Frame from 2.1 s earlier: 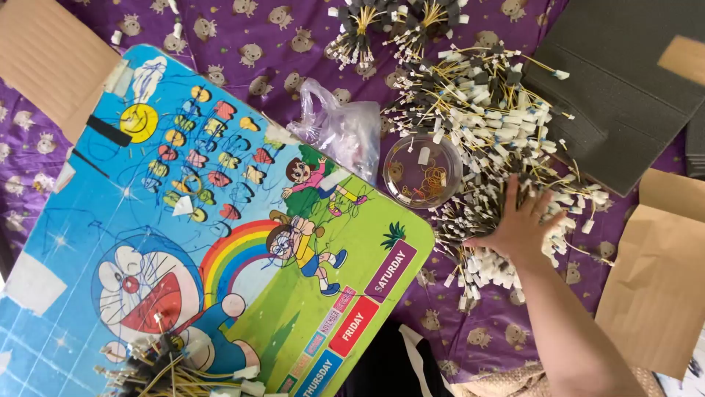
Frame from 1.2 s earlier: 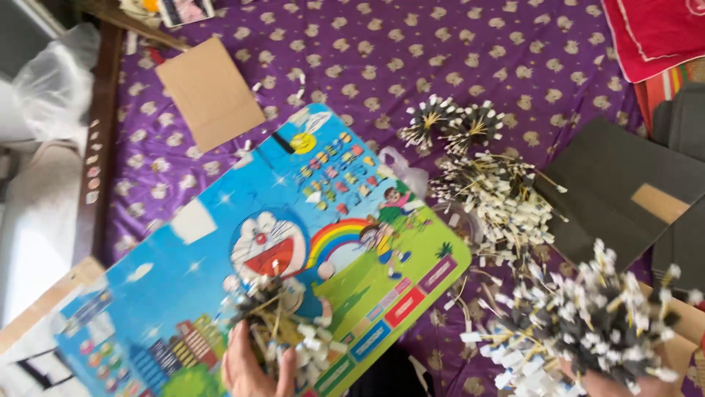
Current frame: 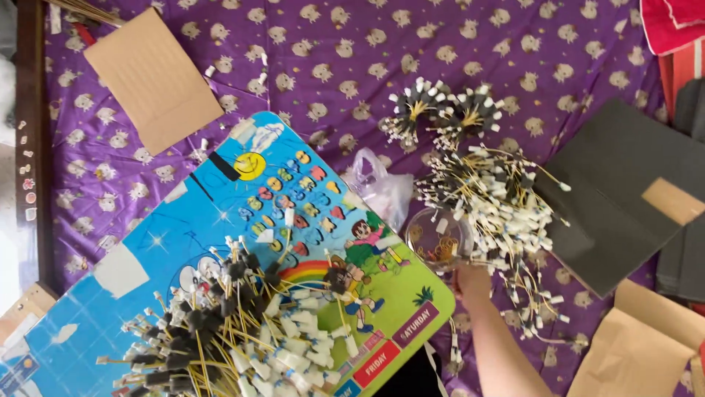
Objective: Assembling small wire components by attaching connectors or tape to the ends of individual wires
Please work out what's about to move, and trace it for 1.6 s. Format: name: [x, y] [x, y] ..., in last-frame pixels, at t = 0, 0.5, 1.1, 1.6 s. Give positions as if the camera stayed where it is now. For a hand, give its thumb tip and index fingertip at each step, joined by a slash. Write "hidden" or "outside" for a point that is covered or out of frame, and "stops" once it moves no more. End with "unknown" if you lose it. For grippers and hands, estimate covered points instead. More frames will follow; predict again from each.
large bundle of yellow wires with white connectors: [227, 354] [231, 348] [235, 369] [247, 343]
clear plastic tub of rubber bands: [438, 237] [438, 238] [514, 262] [283, 176]
right hand: [460, 264]/[454, 278] [453, 262]/[453, 274] [569, 301]/[563, 332] [325, 200]/[332, 216]

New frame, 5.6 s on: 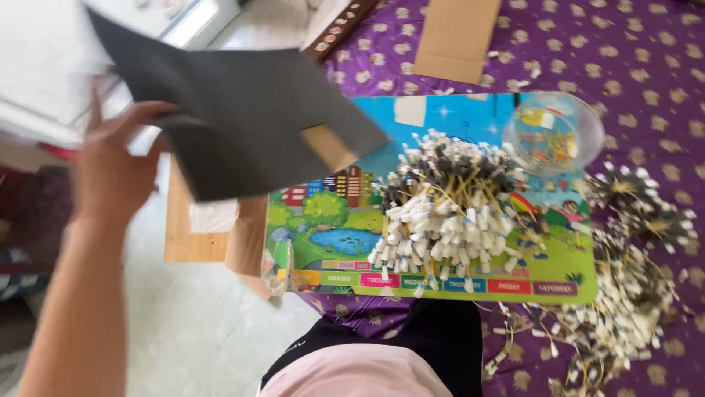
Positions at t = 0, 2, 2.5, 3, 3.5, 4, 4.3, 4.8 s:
large bundle of yellow wires with white connectors: [446, 204] [446, 204] [446, 204] [446, 204] [446, 204] [446, 204] [489, 206] [497, 216]
black foam sheet with tan patch: [248, 116] [669, 312] stops
full black pre-cut foam sheet with brown backing: hidden outside outside [467, 254] [439, 255] [225, 143] [301, 205] [304, 208]
right hand: outside/[600, 336] outside unknown

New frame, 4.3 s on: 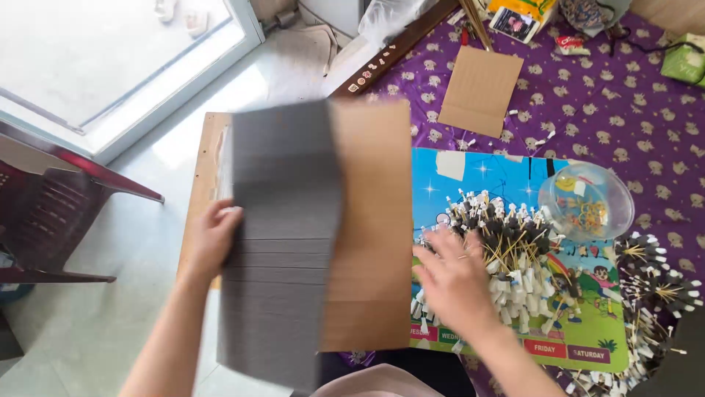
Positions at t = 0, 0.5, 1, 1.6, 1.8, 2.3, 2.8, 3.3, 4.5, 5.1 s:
large bundle of yellow wires with white connectors: [496, 254] [498, 259] [497, 261] [502, 261] [499, 261] [497, 272] stops
full black pre-cut foam sheet with brown backing: [308, 237] [312, 240] [324, 157] [354, 190] [367, 199] [382, 205] [376, 206] stops
small gray foam strip: hidden hidden hidden hidden hidden hidden hidden hidden [359, 312] [336, 322]
left hand: [239, 210]/[237, 202] [258, 205]/[257, 190] [351, 231]/[376, 215] [413, 221]/[424, 197] [431, 233]/[444, 212] [365, 330]/[355, 322] [362, 325]/[354, 333] [361, 327]/[355, 332] [351, 313]/[353, 318] [345, 349]/[344, 355]
right hand: [416, 269]/[411, 249] [433, 301]/[431, 276] [424, 285]/[420, 266] [434, 318]/[427, 295] [491, 274]/[533, 232] [433, 327]/[428, 312] [374, 317]/[367, 314] [373, 317]/[369, 315] [372, 325]/[364, 319] [334, 314]/[337, 338]

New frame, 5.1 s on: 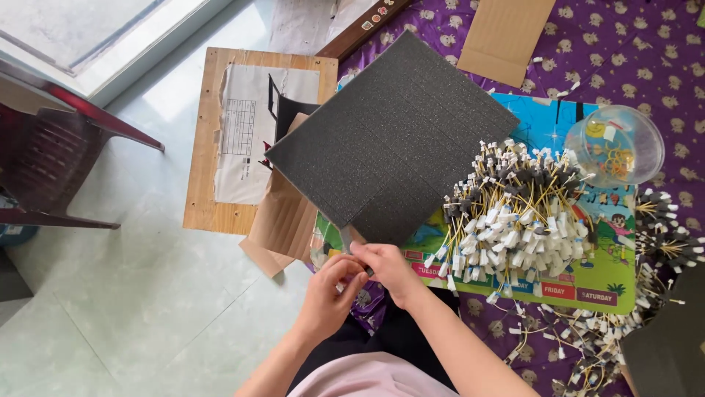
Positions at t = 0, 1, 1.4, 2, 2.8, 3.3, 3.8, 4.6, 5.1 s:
yellow wire with white connectors: hidden [564, 206] [427, 195] [408, 238] [424, 252] [407, 280] [395, 326] [415, 263] [392, 284]
small gray foam strip: [355, 251] [409, 256] [409, 197] [433, 254] [440, 279] [433, 293] [418, 286] [446, 279] [433, 285]
left hand: [365, 275]/[363, 281] [421, 250]/[423, 248] [445, 219]/[424, 204] [433, 263]/[439, 279] [442, 278]/[436, 305] [396, 296]/[416, 270] [410, 268]/[422, 243] [420, 303]/[445, 285] [432, 312]/[435, 265]
right hand: [351, 245]/[354, 267] [554, 210]/[548, 212] [455, 205]/[445, 190] [448, 262]/[446, 250] [453, 303]/[453, 290] [472, 296]/[473, 291] [442, 317]/[441, 317] [467, 289]/[467, 287] [447, 299]/[448, 301]

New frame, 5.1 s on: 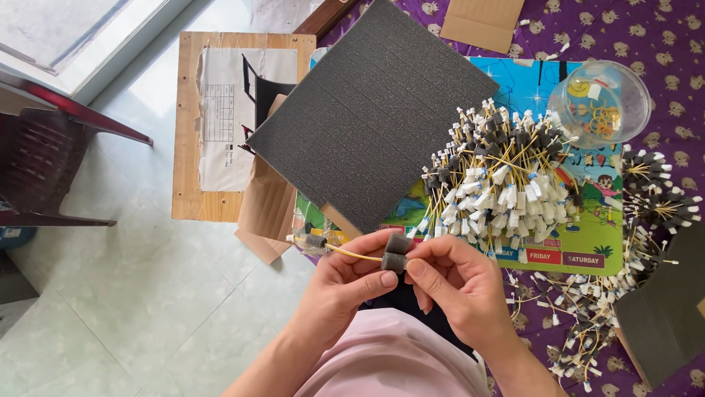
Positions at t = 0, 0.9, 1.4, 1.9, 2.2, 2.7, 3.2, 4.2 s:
yellow wire with white connectors: [355, 255] [414, 243] [393, 243] [390, 234] [383, 232] [416, 259] [554, 183] [476, 240]
yellow wire with white connectors: hidden hidden hidden hidden hidden hidden [520, 172] [380, 201]
small gray foam strip: [395, 254] hidden hidden hidden hidden hidden hidden [438, 261]
small gray foam strip: hidden hidden [356, 205] [326, 204] [303, 226] [368, 271] [391, 266] [406, 218]
left hand: [393, 280]/[399, 234] [359, 241]/[363, 230] [356, 205]/[360, 192] [319, 208]/[316, 189] [297, 228]/[299, 220] [382, 279]/[376, 274] [402, 274]/[384, 275] [406, 227]/[413, 236]
right hand: [411, 267]/[411, 268] [404, 237]/[391, 232] [392, 242]/[379, 217] [379, 232]/[370, 215] [367, 227]/[362, 246] [386, 261]/[375, 269] [533, 186]/[533, 185] [425, 223]/[423, 213]

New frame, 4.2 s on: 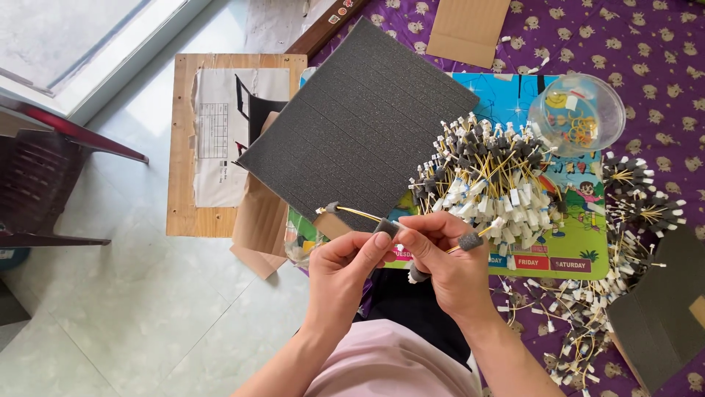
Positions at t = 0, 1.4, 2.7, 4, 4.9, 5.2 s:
yellow wire with white connectors: [454, 249] [442, 285] [457, 275] [458, 291] [461, 286] [462, 285]
yellow wire with white connectors: [361, 214] [349, 312] [358, 235] [355, 262] [370, 264] [366, 277]
small gray foam strip: [419, 271] [425, 319] hidden hidden hidden hidden
small gray foam strip: [387, 229] [363, 272] [389, 250] [382, 259] [390, 270] [392, 268]
left hand: [386, 239]/[394, 247] [355, 238]/[366, 215] [384, 273]/[386, 257] [357, 292]/[363, 291] [390, 274]/[389, 261] [402, 312]/[403, 253]
right hand: [405, 234]/[404, 224] [389, 296]/[385, 291] [407, 264]/[409, 252] [404, 275]/[401, 269] [410, 272]/[404, 266] [414, 262]/[410, 256]

